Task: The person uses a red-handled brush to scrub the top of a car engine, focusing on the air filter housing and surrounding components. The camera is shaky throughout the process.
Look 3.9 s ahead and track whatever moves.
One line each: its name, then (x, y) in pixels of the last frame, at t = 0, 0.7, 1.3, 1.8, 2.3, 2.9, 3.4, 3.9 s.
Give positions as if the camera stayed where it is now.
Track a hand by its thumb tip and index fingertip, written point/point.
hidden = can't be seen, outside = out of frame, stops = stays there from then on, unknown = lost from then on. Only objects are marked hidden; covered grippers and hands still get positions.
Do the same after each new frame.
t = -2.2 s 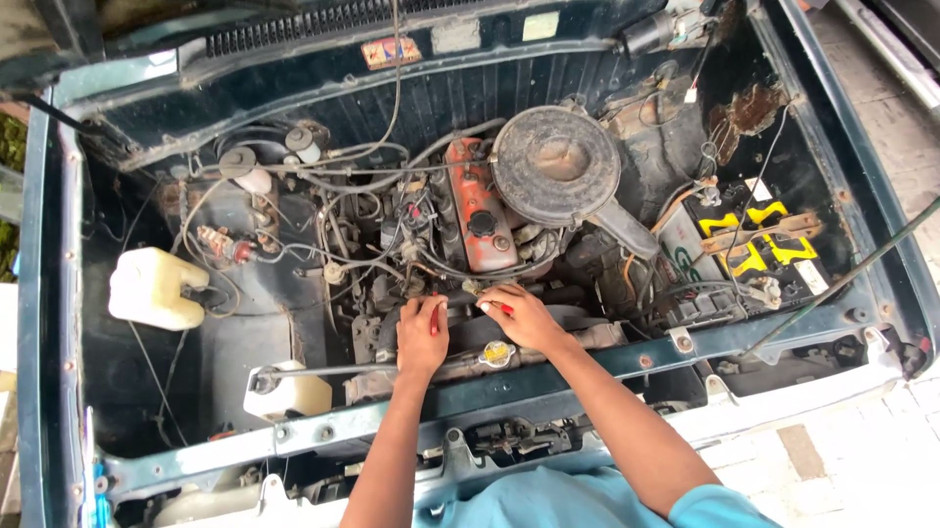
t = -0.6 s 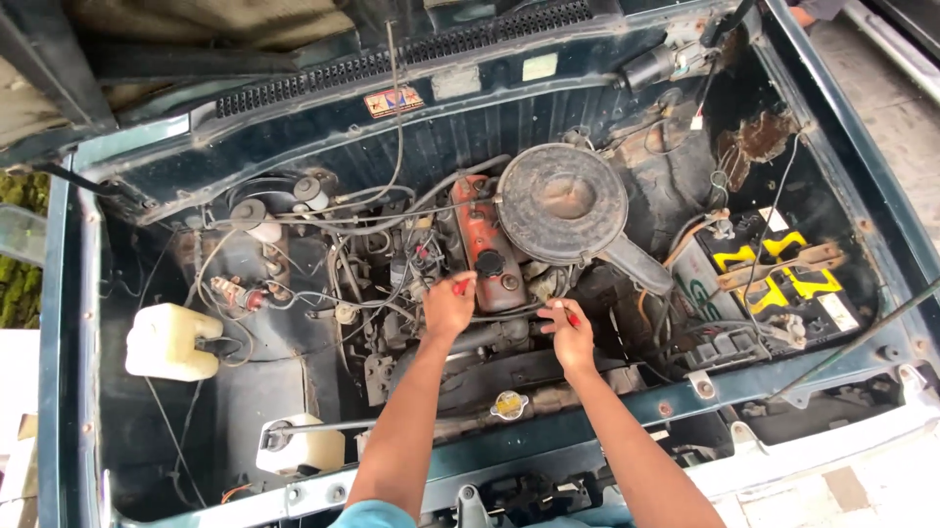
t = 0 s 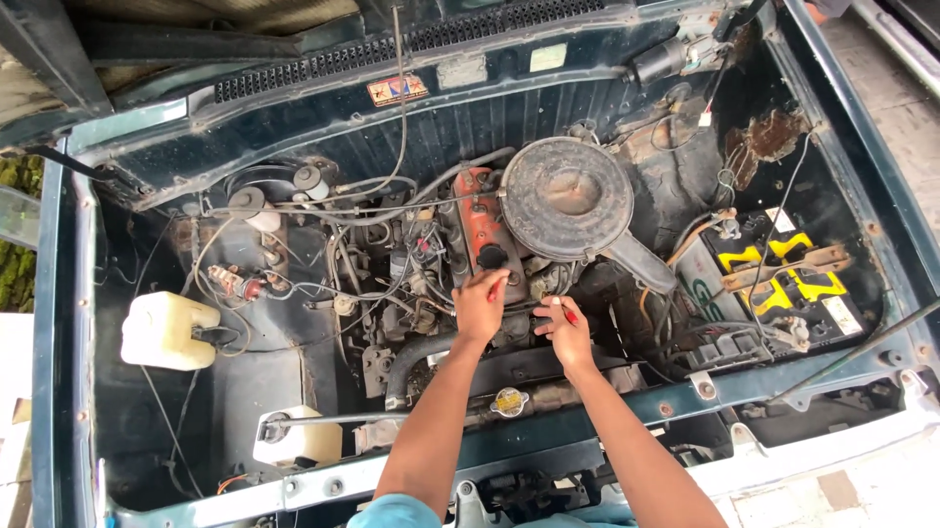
red-handled brush with pale bristles: (564, 309) (564, 312) (563, 311) (533, 296) (535, 291) (527, 298) (519, 314) (527, 317)
red-handled tool with dark tip: (495, 287) (499, 294) (480, 330) (473, 370) stops
left hand: (503, 282)/(509, 275) (510, 287)/(513, 280) (492, 323)/(498, 319) (482, 359)/(488, 354) (482, 359)/(487, 355) (480, 358)/(485, 354) stops
right hand: (556, 300)/(541, 303) (556, 302)/(540, 305) (559, 301)/(546, 299) (526, 289)/(509, 302) (533, 287)/(513, 287) (519, 300)/(522, 295) (502, 314)/(511, 307) (526, 310)/(518, 308)

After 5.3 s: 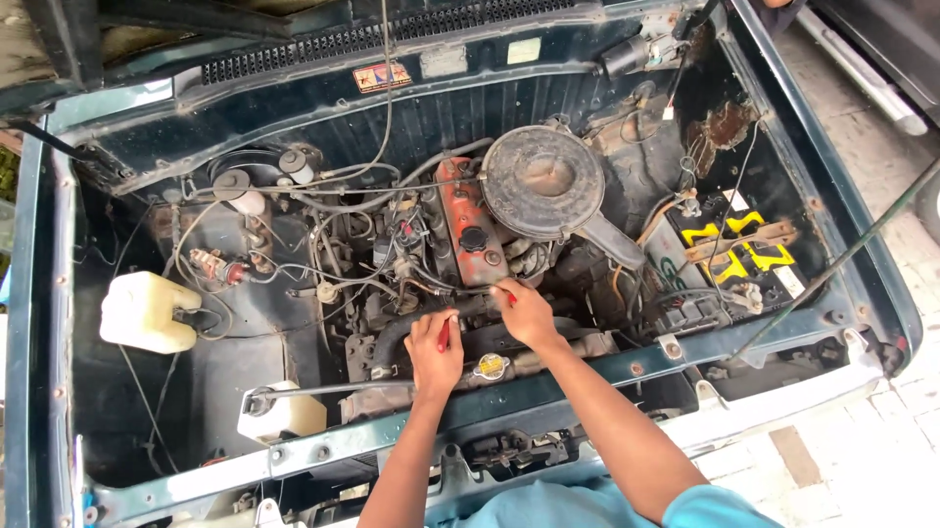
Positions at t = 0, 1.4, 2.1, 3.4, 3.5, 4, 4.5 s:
red-handled brush with pale bristles: (504, 293) (510, 296) (500, 315) (525, 281) (512, 290) (526, 310) (521, 313)
red-handled tool with dark tip: (445, 331) (446, 332) (459, 331) (444, 319) (438, 318) (452, 283) (476, 272)
left hand: (453, 320)/(457, 316) (457, 322)/(459, 319) (474, 322)/(478, 324) (451, 312)/(457, 309) (444, 311)/(451, 308) (461, 274)/(464, 271) (488, 269)/(494, 263)
right hand: (493, 291)/(494, 291) (504, 289)/(497, 294) (484, 315)/(482, 313) (516, 280)/(514, 277) (507, 295)/(503, 291) (520, 312)/(512, 311) (515, 318)/(509, 314)

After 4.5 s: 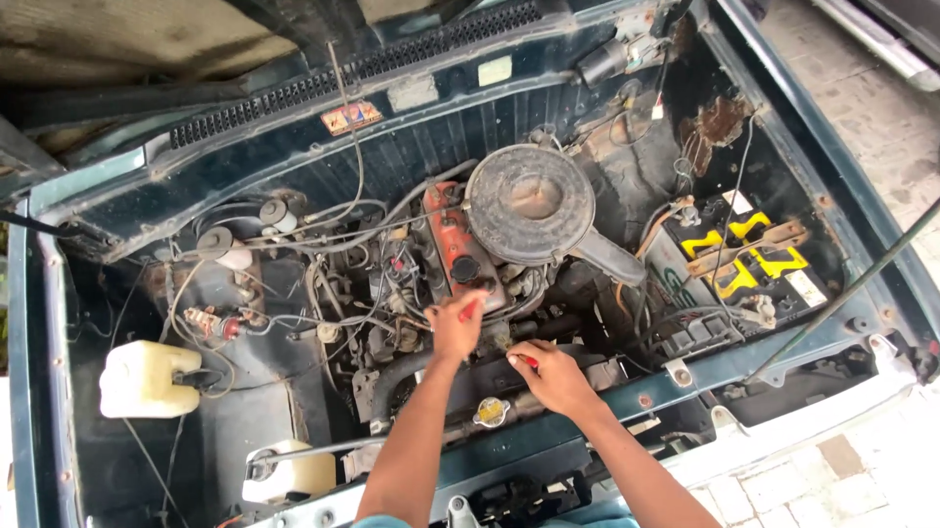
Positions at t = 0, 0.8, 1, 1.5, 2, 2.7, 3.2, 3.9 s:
red-handled brush with pale bristles: (517, 355) (528, 328) (533, 298) (544, 244) (543, 255) (530, 268) (531, 256) (534, 263)
red-handled tool with dark tip: (470, 308) (480, 317) (461, 303) (458, 333) (443, 373) (436, 340) (457, 284) (453, 280)
left hand: (482, 304)/(488, 297) (497, 315)/(504, 310) (471, 297)/(475, 295) (465, 327)/(474, 322) (455, 362)/(465, 358) (448, 328)/(459, 322) (475, 269)/(481, 274) (461, 264)/(466, 257)
right hand: (511, 361)/(505, 356) (520, 327)/(514, 324) (527, 293)/(521, 296) (535, 241)/(525, 238) (538, 254)/(530, 259) (519, 266)/(517, 270) (527, 265)/(521, 261) (527, 265)/(518, 260)

